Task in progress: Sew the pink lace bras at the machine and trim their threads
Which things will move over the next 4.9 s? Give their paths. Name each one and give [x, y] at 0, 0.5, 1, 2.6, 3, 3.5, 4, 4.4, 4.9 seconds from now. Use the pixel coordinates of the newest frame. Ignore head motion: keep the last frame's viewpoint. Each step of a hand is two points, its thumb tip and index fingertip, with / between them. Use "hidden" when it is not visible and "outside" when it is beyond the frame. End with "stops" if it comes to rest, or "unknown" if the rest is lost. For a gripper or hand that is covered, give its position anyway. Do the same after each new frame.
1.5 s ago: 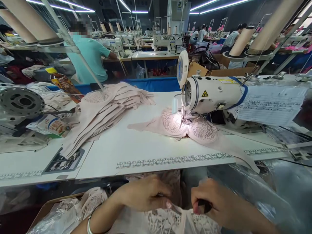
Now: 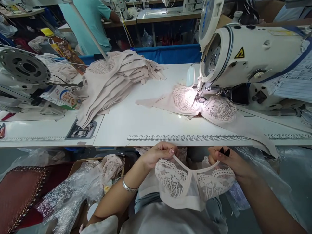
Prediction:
pink lace bra: [193, 185] [194, 184] [178, 185] [222, 187] [203, 173] [195, 174] [193, 166] [195, 166] [196, 163]
orange and black thread snips: [225, 152] [228, 153] [201, 171] hidden [217, 178] [225, 182] [226, 172] [231, 166] [239, 165]
left hand: [176, 151]/[163, 157] [177, 150]/[165, 157] [184, 154]/[169, 160] [204, 172]/[206, 167] [201, 166]/[200, 163] [191, 157]/[188, 156] [181, 153]/[179, 151] [180, 152]/[178, 151] [175, 147]/[173, 149]
right hand: [214, 151]/[223, 162] [217, 153]/[226, 163] [193, 173]/[195, 179] [220, 173]/[224, 183] [206, 168]/[198, 169] [213, 173]/[215, 183] [219, 159]/[212, 159] [218, 157]/[214, 162] [222, 155]/[226, 161]

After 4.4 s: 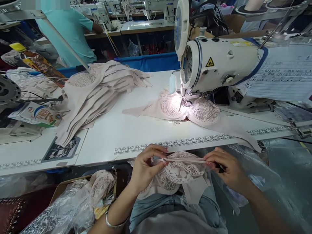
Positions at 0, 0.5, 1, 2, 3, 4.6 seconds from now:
pink lace bra: [185, 173] [185, 169] [186, 169] [203, 181] [206, 179] [203, 175]
orange and black thread snips: [220, 168] [226, 166] [225, 161] [230, 179] hidden hidden
left hand: [169, 161]/[167, 160] [164, 156]/[162, 158] [167, 156]/[165, 157] [203, 168]/[199, 173] [213, 165]/[206, 170] [211, 155]/[206, 161]
right hand: [207, 160]/[204, 165] [210, 157]/[214, 163] [212, 156]/[212, 161] [213, 178]/[212, 174] [218, 157]/[216, 165] [244, 165]/[236, 166]

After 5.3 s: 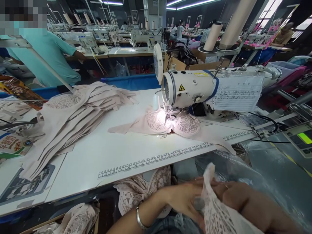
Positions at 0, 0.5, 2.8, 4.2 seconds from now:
pink lace bra: [219, 211] [163, 198] hidden hidden
orange and black thread snips: hidden [190, 182] [179, 128] [182, 123]
left hand: outside/[220, 214] [136, 204]/[131, 212] [160, 125]/[164, 127] [172, 133]/[170, 124]
right hand: outside [183, 187]/[185, 190] [185, 125]/[170, 123] [179, 122]/[179, 123]

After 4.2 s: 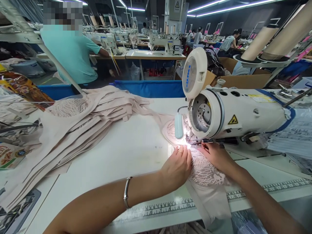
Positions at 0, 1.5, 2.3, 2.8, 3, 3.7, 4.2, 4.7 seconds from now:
pink lace bra: [197, 162] [184, 161] [181, 163] [175, 153] [172, 149] [172, 147] [171, 144] [169, 141]
orange and black thread snips: [205, 148] [199, 157] [202, 161] [202, 161] [202, 162] [203, 162] stops
left hand: [192, 164]/[190, 149] [177, 146]/[183, 146] [190, 160]/[189, 160] [182, 153]/[181, 155] [183, 159]/[189, 158] [188, 156]/[183, 159] [185, 154]/[183, 156] [183, 154]/[183, 157]
right hand: [200, 147]/[200, 147] [203, 156]/[190, 147] [206, 153]/[191, 155] [208, 153]/[191, 149] [208, 153]/[192, 149] [204, 153]/[191, 152] [205, 154]/[190, 154] [206, 154]/[192, 155]

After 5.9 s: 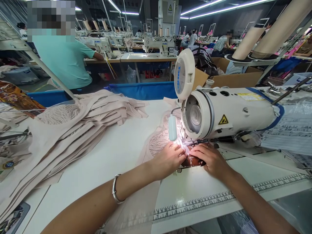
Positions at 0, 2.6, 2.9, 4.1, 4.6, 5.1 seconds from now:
pink lace bra: [58, 116] hidden [158, 217] [170, 203] [170, 205] [164, 209]
orange and black thread snips: [202, 163] hidden hidden [175, 193] [177, 203] [181, 204]
right hand: [205, 156]/[189, 155] [222, 166]/[207, 164] outside [163, 200]/[179, 206] [164, 211]/[182, 216] [167, 205]/[185, 216]

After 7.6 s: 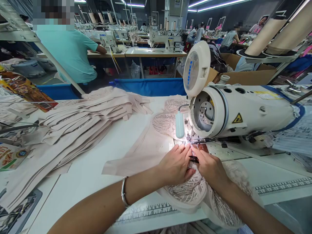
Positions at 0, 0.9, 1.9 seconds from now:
left hand: [195, 170]/[192, 150] [195, 168]/[191, 148] [186, 167]/[189, 162]

